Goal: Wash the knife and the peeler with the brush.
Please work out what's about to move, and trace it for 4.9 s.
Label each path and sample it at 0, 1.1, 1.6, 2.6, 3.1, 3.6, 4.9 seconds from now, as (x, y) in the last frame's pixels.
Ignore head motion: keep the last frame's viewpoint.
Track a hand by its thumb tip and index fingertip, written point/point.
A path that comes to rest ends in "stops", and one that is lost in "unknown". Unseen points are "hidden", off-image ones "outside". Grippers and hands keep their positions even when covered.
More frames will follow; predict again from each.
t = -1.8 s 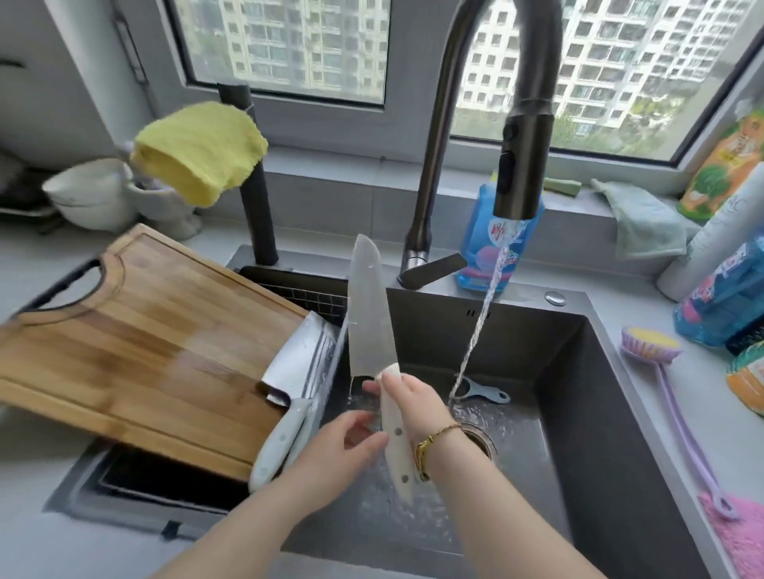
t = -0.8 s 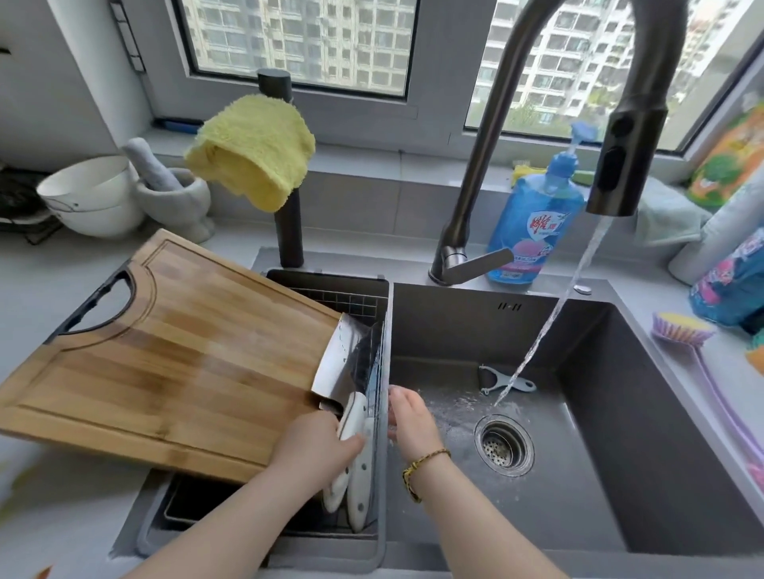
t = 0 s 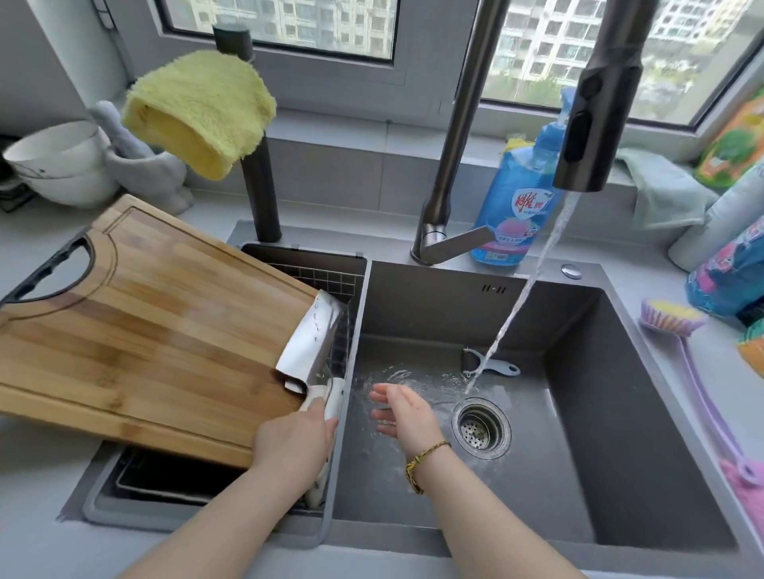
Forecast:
white-handled santoku knife: (337, 380) (320, 372) stops
light blue peeler: (489, 364) (485, 365) (498, 371) (498, 367) (479, 369) (481, 374) (508, 377)
purple dish brush: (697, 376) (697, 376) (697, 376) (697, 376) (693, 360) (550, 411) (599, 414)
left hand: (335, 403)/(322, 395) (376, 403)/(356, 361) (376, 399)/(361, 363) (491, 396)/(500, 406) (473, 392)/(485, 398) (481, 384)/(501, 397) (488, 395)/(502, 395)
right hand: (385, 389)/(370, 390) (502, 370)/(496, 353) (497, 385)/(499, 391) (653, 363)/(644, 360) (676, 374)/(676, 376) (571, 421)/(542, 387) (616, 436)/(598, 409)

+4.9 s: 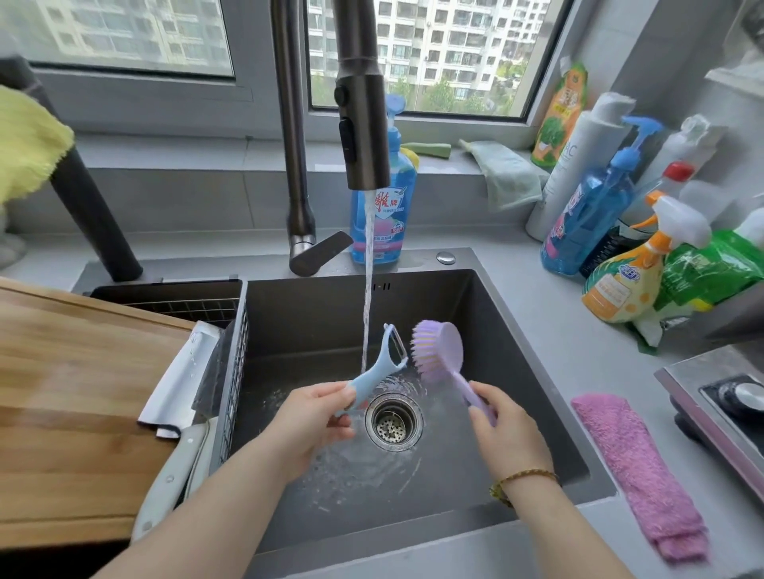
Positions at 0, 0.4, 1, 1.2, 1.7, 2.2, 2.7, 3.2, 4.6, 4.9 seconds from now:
light blue peeler: (378, 370) (394, 386) (366, 363) (349, 378) (341, 378) (361, 389) (358, 385) (354, 384) (358, 336) (366, 346)
purple dish brush: (462, 384) (433, 395) (448, 371) (403, 393) (392, 405) (420, 389) (413, 390) (411, 392) (563, 336) (563, 336)
left hand: (357, 392)/(370, 389) (377, 415)/(380, 397) (345, 393)/(343, 382) (348, 385)/(353, 376) (338, 387)/(341, 376) (341, 393)/(348, 379) (342, 388)/(350, 377) (346, 386)/(346, 376) (342, 358)/(339, 343) (352, 379)/(359, 358)
right hand: (474, 402)/(460, 380) (402, 379)/(404, 386) (441, 376)/(431, 369) (413, 397)/(392, 370) (405, 406)/(377, 387) (433, 395)/(404, 373) (419, 385)/(402, 370) (415, 389)/(403, 373) (500, 299)/(498, 322) (348, 355)/(347, 357)

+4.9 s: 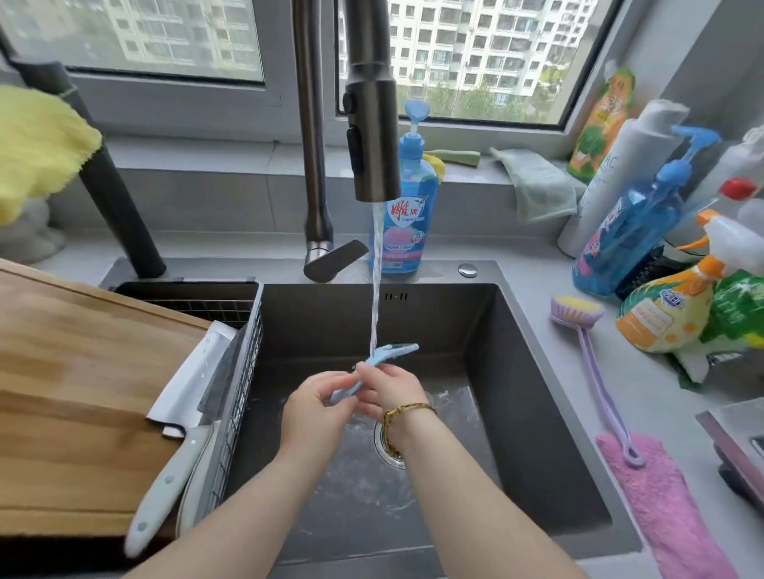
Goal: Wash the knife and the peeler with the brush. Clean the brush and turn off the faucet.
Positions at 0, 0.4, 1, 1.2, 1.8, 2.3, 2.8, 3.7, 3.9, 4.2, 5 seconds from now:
light blue peeler: (372, 362) (373, 364) (369, 380) (366, 385) (296, 391) (133, 462) (66, 524) (97, 556) (104, 563) (93, 548) (63, 539)
left hand: (355, 394)/(364, 374) (361, 390)/(358, 378) (354, 403)/(350, 387) (355, 406)/(359, 415) (277, 413)/(283, 418) (94, 496)/(94, 498) (41, 485)/(75, 478) (43, 567)/outside outside (95, 531)/(123, 493) (292, 386)/(281, 341)
right hand: (354, 369)/(351, 372) (370, 354)/(360, 365) (358, 377)/(358, 370) (364, 364)/(350, 382) (293, 394)/(289, 397) (210, 446)/(210, 439) (207, 442)/(206, 441) (203, 451)/(210, 444) (204, 453)/(212, 443) (206, 451)/(214, 442) (487, 387)/(489, 372)

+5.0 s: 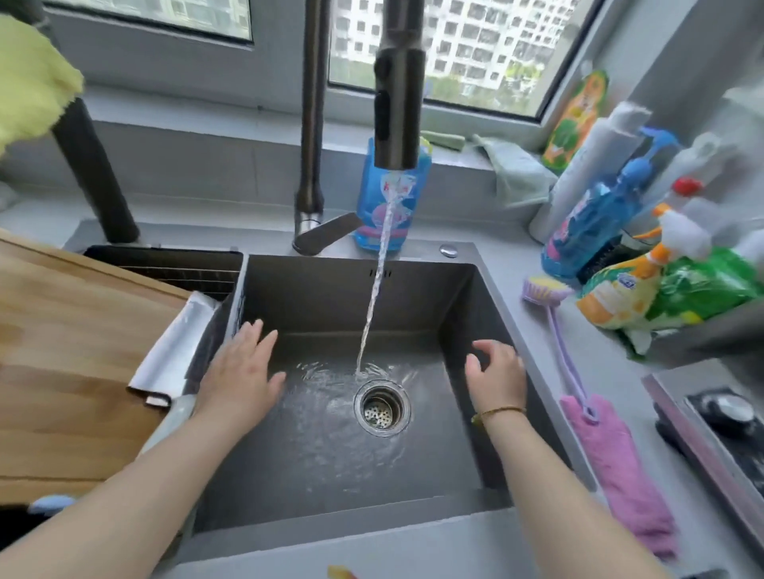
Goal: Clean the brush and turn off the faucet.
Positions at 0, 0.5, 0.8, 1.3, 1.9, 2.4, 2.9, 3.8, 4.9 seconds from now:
purple dish brush: (560, 340) (554, 326) (444, 340) (391, 352) (386, 355) (384, 358) (393, 354) (385, 365) (392, 370)
left hand: (289, 354)/(276, 310) (271, 353)/(256, 316) (267, 350)/(260, 317) (264, 350)/(259, 313) (264, 345)/(261, 314) (343, 320)/(341, 295) (374, 310)/(371, 322) (371, 320)/(373, 329) (390, 340)/(376, 330)
right hand: (472, 356)/(473, 343) (555, 343)/(562, 338) (442, 368)/(444, 370) (395, 361)/(386, 377) (391, 365)/(385, 386) (389, 367)/(390, 395) (393, 366)/(391, 385) (393, 370)/(388, 373) (393, 379)/(380, 390)

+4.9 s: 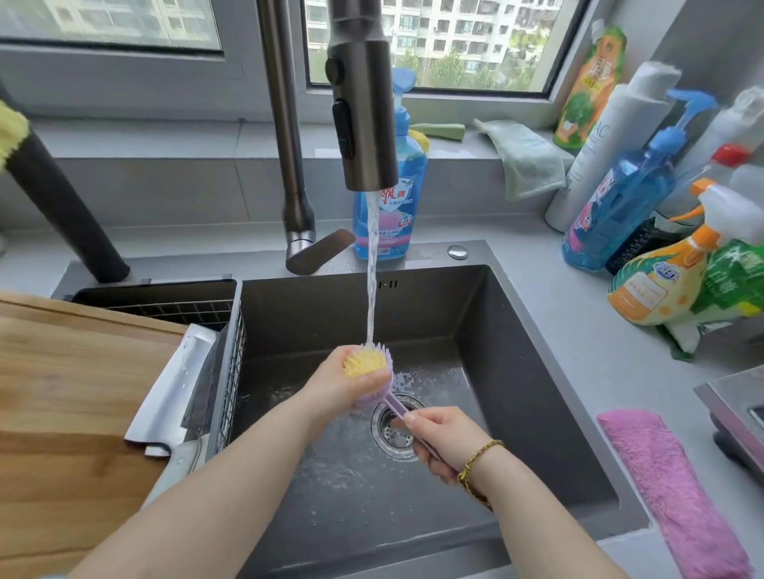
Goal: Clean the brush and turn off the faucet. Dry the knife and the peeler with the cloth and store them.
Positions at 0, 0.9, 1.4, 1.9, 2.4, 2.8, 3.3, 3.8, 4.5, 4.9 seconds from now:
purple dish brush: (398, 407) (424, 391) (443, 383) (475, 371) (559, 310) (568, 287) (570, 319) stops
yellow cloth: (11, 131) (11, 131) (11, 131) (11, 131) (11, 131) (11, 131) (11, 131) (11, 131) (11, 131) outside
left hand: (395, 367)/(380, 355) (265, 393)/(253, 350) (262, 391)/(262, 351) (259, 394)/(253, 350) (254, 399)/(242, 356) (251, 397)/(241, 356) (241, 405)/(233, 366) (244, 447)/(241, 394) outside outside
right hand: (403, 411)/(388, 425) (431, 407)/(426, 426) (460, 390)/(456, 395) (490, 378)/(480, 379) (572, 318)/(564, 320) (573, 288)/(576, 287) (340, 232)/(341, 233) (355, 224)/(360, 221) (209, 298)/(203, 296) outside

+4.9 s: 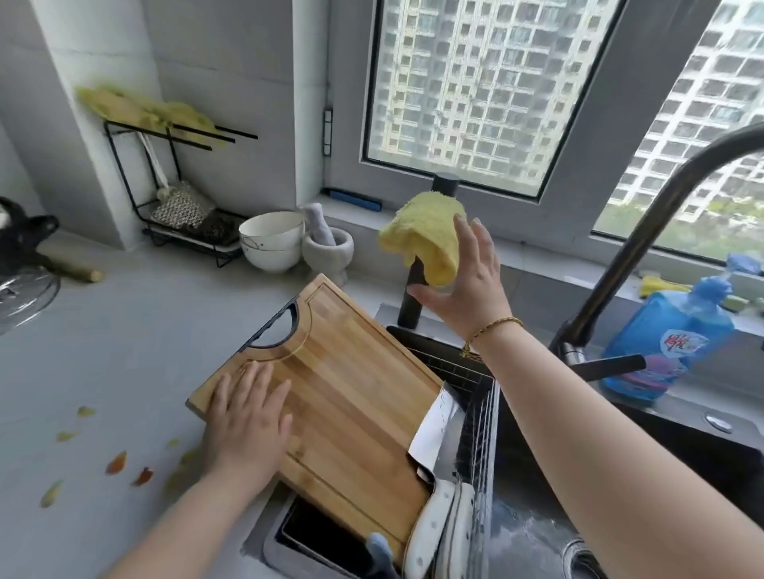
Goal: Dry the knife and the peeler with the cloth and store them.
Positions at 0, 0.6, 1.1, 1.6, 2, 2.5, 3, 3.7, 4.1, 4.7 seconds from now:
yellow cloth: (424, 233) (427, 236) (511, 346) (535, 511) outside outside outside (532, 552) (554, 556) (514, 547)
left hand: (296, 395)/(292, 353) (322, 345)/(315, 296) (501, 320)/(498, 270) (505, 528)/(508, 502) outside outside outside (477, 506)/(480, 525) (456, 505)/(461, 512) (456, 504)/(458, 521)
right hand: (412, 284)/(452, 212) (464, 220)/(438, 200) (514, 287)/(498, 272) (599, 547)/(567, 514) outside outside outside (541, 522)/(545, 522) (552, 521)/(558, 529) (513, 512)/(512, 512)

